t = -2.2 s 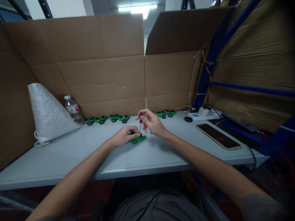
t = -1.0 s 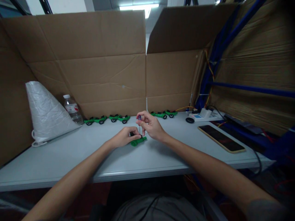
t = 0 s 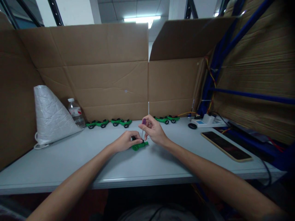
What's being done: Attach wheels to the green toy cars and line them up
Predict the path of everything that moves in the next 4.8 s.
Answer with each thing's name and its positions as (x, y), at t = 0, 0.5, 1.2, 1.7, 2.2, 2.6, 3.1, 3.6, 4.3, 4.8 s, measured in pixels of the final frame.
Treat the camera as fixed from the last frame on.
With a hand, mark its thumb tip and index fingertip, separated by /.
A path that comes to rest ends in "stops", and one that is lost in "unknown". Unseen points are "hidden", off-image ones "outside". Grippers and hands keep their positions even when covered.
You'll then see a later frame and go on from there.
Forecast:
green toy car: (140, 145) (140, 145) (139, 144) (137, 142) stops
blue and red handled screwdriver: (143, 128) (142, 129) (150, 125) (150, 130) (151, 132) stops
left hand: (144, 142)/(141, 143) (144, 142)/(142, 144) (143, 140)/(140, 141) (140, 138)/(139, 139) stops
right hand: (140, 125)/(143, 124) (142, 123)/(139, 124) (147, 118)/(146, 119) (145, 127)/(145, 125) (146, 129)/(146, 128) stops

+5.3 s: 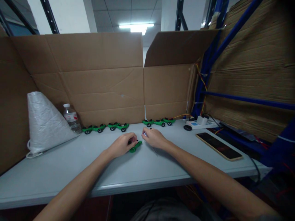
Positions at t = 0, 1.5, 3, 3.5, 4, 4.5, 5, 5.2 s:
green toy car: (136, 146) (134, 146) (134, 146) (134, 146) (135, 143) (134, 142) (134, 138) (133, 136)
blue and red handled screwdriver: (149, 140) (152, 145) (152, 151) stops
left hand: (138, 141)/(137, 142) (132, 137)/(135, 137) (132, 134)/(134, 135) (136, 136)/(135, 137) (141, 151)/(137, 140) (140, 150)/(135, 140) (139, 146)/(136, 135) (138, 144)/(136, 134)
right hand: (143, 134)/(144, 133) (146, 136)/(148, 139) (156, 129)/(152, 128) (154, 132)/(152, 131) (153, 133)/(152, 130) stops

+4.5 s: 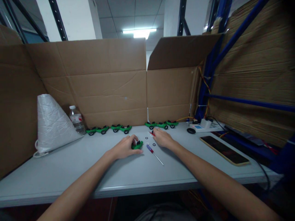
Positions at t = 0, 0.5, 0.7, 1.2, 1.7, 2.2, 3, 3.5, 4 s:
green toy car: (137, 145) (137, 141) (136, 139) (136, 141) (134, 137) (129, 132) stops
left hand: (143, 153)/(138, 143) (142, 149)/(139, 137) (141, 146)/(139, 136) (142, 145)/(139, 138) (140, 143)/(136, 133) (131, 127)/(130, 133) (133, 129)/(131, 134) (134, 130)/(131, 134) (135, 131)/(132, 134)
right hand: (154, 137)/(155, 134) (154, 137)/(154, 135) (154, 137)/(154, 135) (154, 136)/(154, 135) (156, 136)/(156, 134) (155, 135)/(155, 133) (152, 137)/(149, 136) (155, 134)/(153, 135) (154, 136)/(153, 137)

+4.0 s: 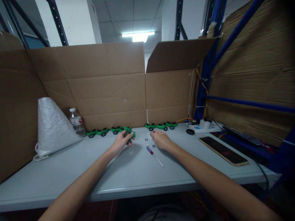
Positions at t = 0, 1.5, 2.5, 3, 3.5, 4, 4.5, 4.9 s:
green toy car: (130, 135) (131, 134) (131, 134) (131, 133) (131, 134) (132, 136) (134, 140) (134, 139)
small black ring: (146, 139) (146, 139) (146, 139) (146, 139) (146, 139) (141, 133) (139, 136) (137, 135)
left hand: (135, 133)/(132, 136) (136, 134)/(134, 137) (136, 133)/(133, 136) (135, 134)/(133, 136) (135, 134)/(133, 137) (135, 134)/(134, 137) (136, 135)/(140, 143) (133, 134)/(139, 142)
right hand: (154, 137)/(152, 138) (150, 141)/(149, 141) (150, 140)/(147, 137) (149, 143)/(149, 142) (147, 141)/(148, 140) (142, 135)/(141, 133) (140, 139)/(137, 136) (140, 138)/(135, 134)

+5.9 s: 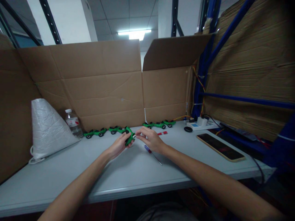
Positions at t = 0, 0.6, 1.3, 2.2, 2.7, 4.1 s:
small black ring: (134, 137) (134, 140) hidden (134, 141) hidden (133, 143)
left hand: (132, 133)/(133, 138) (133, 134)/(134, 144) (135, 139)/(136, 148) (135, 140)/(136, 148) (136, 146)/(135, 149) (132, 132)/(135, 146)
right hand: (137, 137)/(136, 137) (137, 139)/(138, 139) (136, 141)/(140, 147) (135, 141)/(139, 146) (135, 144)/(138, 147) (135, 144)/(138, 145)

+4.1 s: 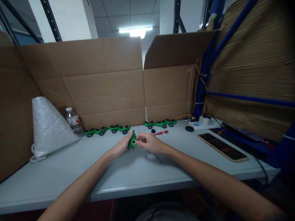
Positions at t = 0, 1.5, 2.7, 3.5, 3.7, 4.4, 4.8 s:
green toy car: (132, 141) (136, 137) (137, 135) stops
small black ring: (134, 142) hidden hidden hidden hidden (140, 135) (142, 135)
left hand: (132, 131)/(136, 144) (140, 142)/(139, 134) (138, 140)/(139, 133) (137, 139)/(141, 132) (137, 140)/(142, 133) (138, 139)/(139, 133) (139, 139)/(140, 133)
right hand: (135, 143)/(139, 144) (138, 135)/(139, 140) (139, 135)/(138, 138) (138, 137)/(136, 137) (138, 138)/(137, 138) (140, 135)/(139, 139) (141, 134)/(140, 138)

